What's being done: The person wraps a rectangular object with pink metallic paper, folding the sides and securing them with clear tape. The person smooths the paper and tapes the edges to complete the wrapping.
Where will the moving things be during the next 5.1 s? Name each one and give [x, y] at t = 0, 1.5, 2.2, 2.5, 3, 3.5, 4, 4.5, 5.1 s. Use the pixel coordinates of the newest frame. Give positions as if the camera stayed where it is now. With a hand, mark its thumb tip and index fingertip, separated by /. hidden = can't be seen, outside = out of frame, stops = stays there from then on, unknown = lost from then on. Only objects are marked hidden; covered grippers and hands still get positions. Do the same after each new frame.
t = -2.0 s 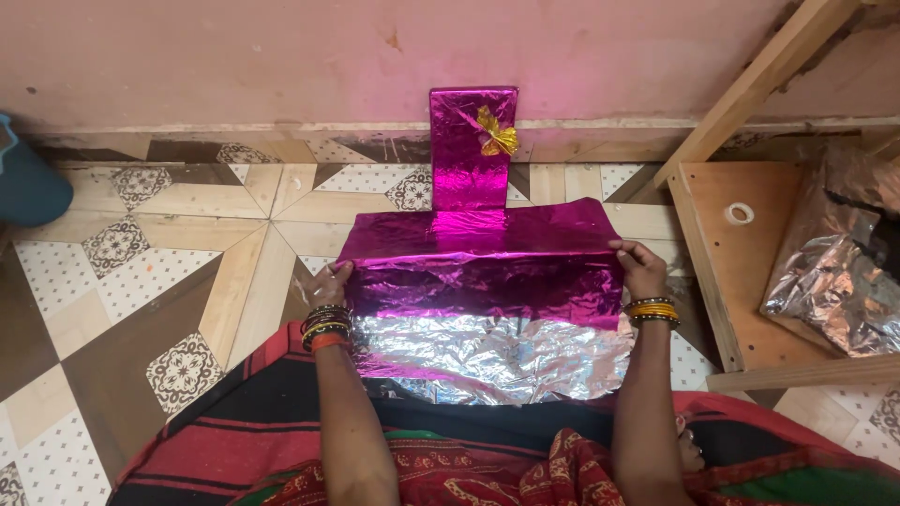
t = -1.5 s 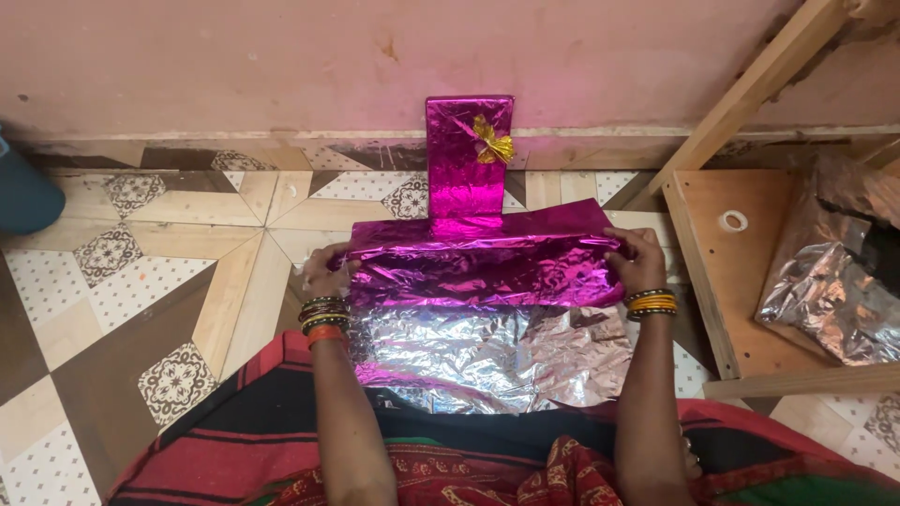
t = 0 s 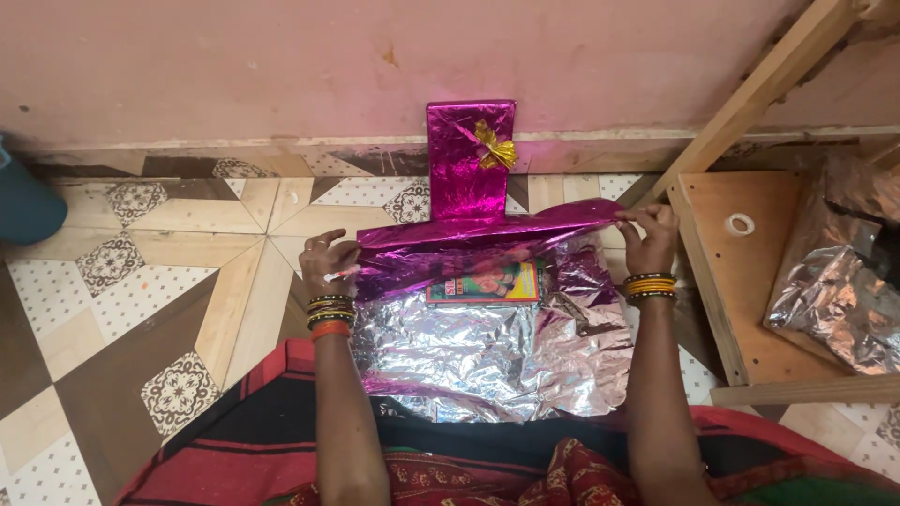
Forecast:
colourful flat rectangular box: [482, 282] [482, 282] hidden hidden hidden [517, 290] hidden hidden hidden
left hand: [358, 251]/[356, 243] [393, 301]/[388, 285] [437, 309]/[411, 265] [469, 300]/[468, 279] [466, 295]/[466, 285] [464, 299]/[465, 289] [465, 300]/[466, 290] [462, 303]/[460, 290] [459, 298]/[445, 295]
right hand: [617, 225]/[620, 214] [615, 272]/[612, 266] [610, 286]/[607, 283] [612, 283]/[603, 281] [558, 288]/[581, 293] [601, 329]/[619, 327] [546, 282]/[568, 289] [525, 283]/[528, 290] [541, 294]/[542, 297]

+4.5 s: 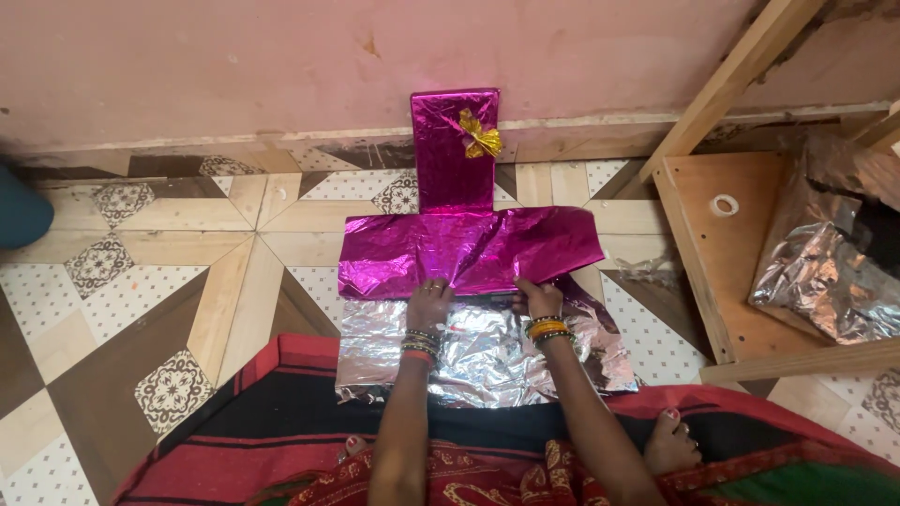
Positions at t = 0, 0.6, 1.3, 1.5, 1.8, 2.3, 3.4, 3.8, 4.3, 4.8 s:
left hand: [454, 301]/[451, 287] [450, 296]/[436, 293] [432, 298]/[414, 276] [428, 299]/[412, 270] [473, 266]/[452, 227] [489, 287]/[462, 241] [487, 292]/[462, 242] stops
right hand: [517, 278]/[520, 286] [534, 288]/[535, 292] [529, 288]/[531, 294] [528, 289]/[529, 297] [527, 288]/[529, 297] [531, 286]/[532, 291] [601, 244]/[591, 243] [589, 199]/[572, 206] [584, 200]/[578, 200] [580, 201]/[591, 192]

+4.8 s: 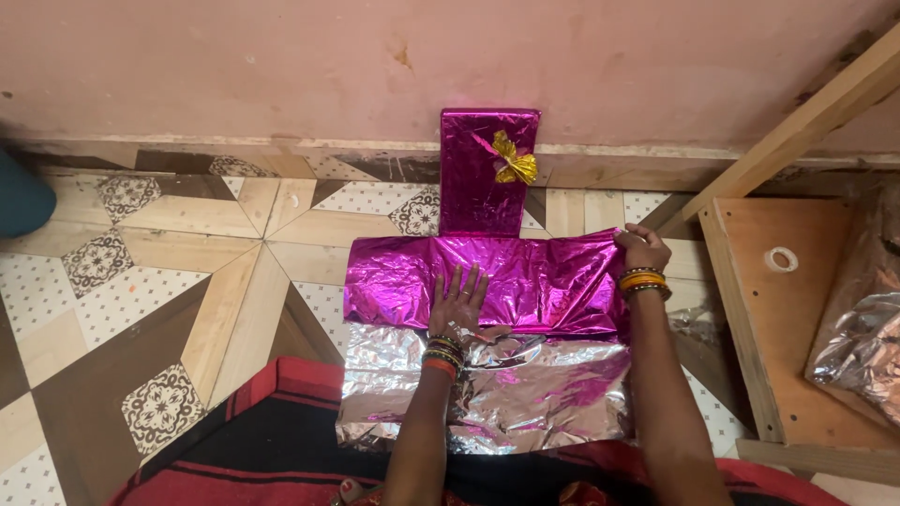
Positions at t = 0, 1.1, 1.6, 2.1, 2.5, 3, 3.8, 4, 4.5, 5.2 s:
left hand: [508, 333]/[484, 273] [505, 327]/[485, 271] [488, 328]/[463, 271] [326, 306]/[279, 303] [433, 295]/[408, 259] [401, 286]/[391, 255] [479, 322]/[481, 291] [474, 327]/[477, 295] [469, 335]/[483, 299] [468, 330]/[482, 300]
right hand: [618, 236]/[630, 228] [491, 291]/[503, 268] [466, 306]/[462, 270] [457, 321]/[457, 276] [457, 329]/[458, 278] [454, 329]/[457, 278] [459, 331]/[464, 277] [461, 332]/[467, 274] [502, 335]/[489, 299] [508, 461]/[504, 427]

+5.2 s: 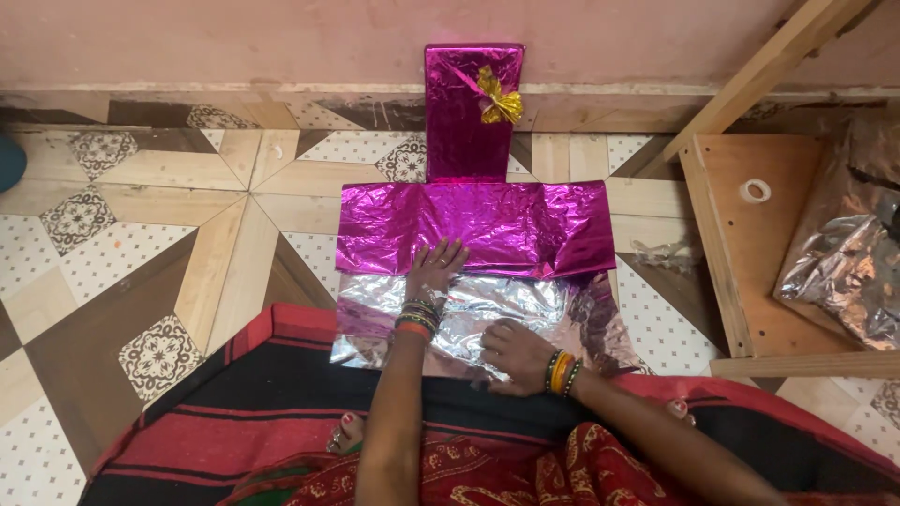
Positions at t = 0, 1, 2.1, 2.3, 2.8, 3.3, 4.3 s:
pink metallic wrapping paper sheet: [477, 278] [471, 253] [462, 234] [462, 234] [465, 234] [464, 236] [437, 245]
left hand: [455, 278]/[467, 248] [449, 254]/[461, 249] [407, 181]/[419, 211] [366, 214]/[382, 207] [351, 210]/[337, 211] [393, 227]/[349, 235] [463, 239]/[452, 208]
right hand: [494, 389]/[489, 360] [484, 241]/[476, 238] [478, 205]/[468, 192] [480, 206]/[470, 191] [474, 196]/[469, 190] [471, 195]/[472, 191] [474, 214]/[474, 212]

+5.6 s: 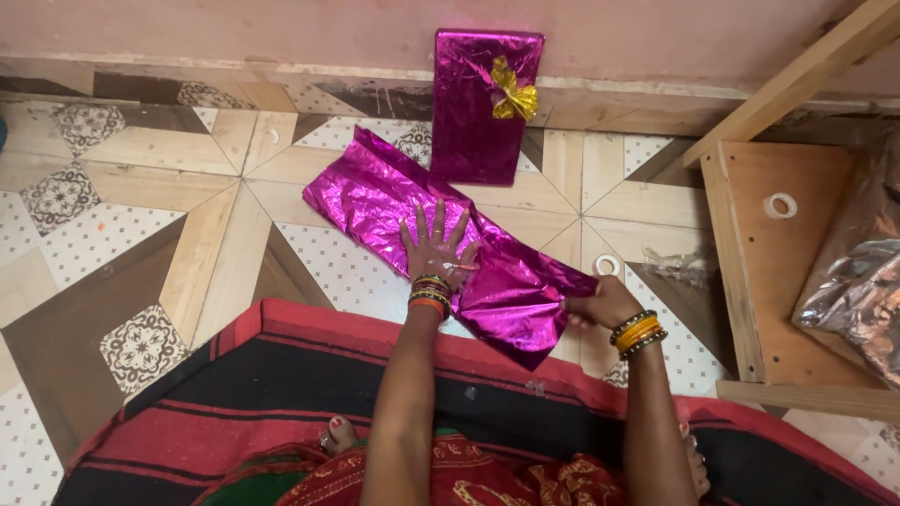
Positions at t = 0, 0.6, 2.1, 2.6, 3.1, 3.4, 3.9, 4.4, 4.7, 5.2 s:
left hand: [476, 243]/[464, 208] [476, 244]/[464, 208] [439, 207]/[437, 171] [389, 181]/[367, 159] [406, 220]/[375, 201] [349, 210]/[308, 208] [459, 244]/[421, 221] [477, 262]/[471, 229] [462, 246]/[464, 211] [467, 229]/[448, 192]
right hand: [566, 304]/[566, 306] [591, 301]/[596, 302] [447, 229]/[464, 196] [452, 227]/[470, 195] [452, 227]/[469, 194] [453, 227]/[471, 194] [460, 238]/[474, 202] [472, 251]/[482, 221] [465, 241]/[471, 212] [468, 213]/[464, 184]

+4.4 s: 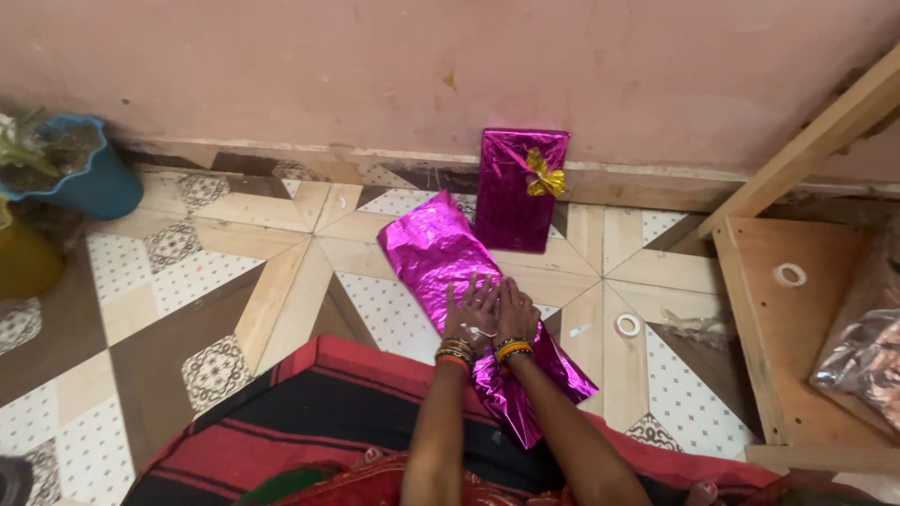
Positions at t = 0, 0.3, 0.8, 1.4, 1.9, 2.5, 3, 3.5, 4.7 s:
pink metallic wrapping paper sheet: [481, 311] [477, 295] [472, 289] [477, 294] [474, 294] [469, 307] [470, 308] [471, 309] [483, 304]
left hand: [500, 312]/[495, 282] [487, 297]/[490, 267] [491, 281]/[476, 249] [497, 284]/[476, 249] [503, 280]/[472, 247] [500, 284]/[459, 260] [501, 284]/[460, 259] [501, 286]/[461, 260] [510, 284]/[472, 253]
right hand: [496, 303]/[505, 277] [489, 293]/[495, 268] [493, 267]/[490, 242] [569, 277]/[572, 274] [610, 277]/[629, 290] [578, 293]/[611, 291] [565, 293]/[605, 294] [578, 297]/[600, 309] [561, 317]/[580, 322]

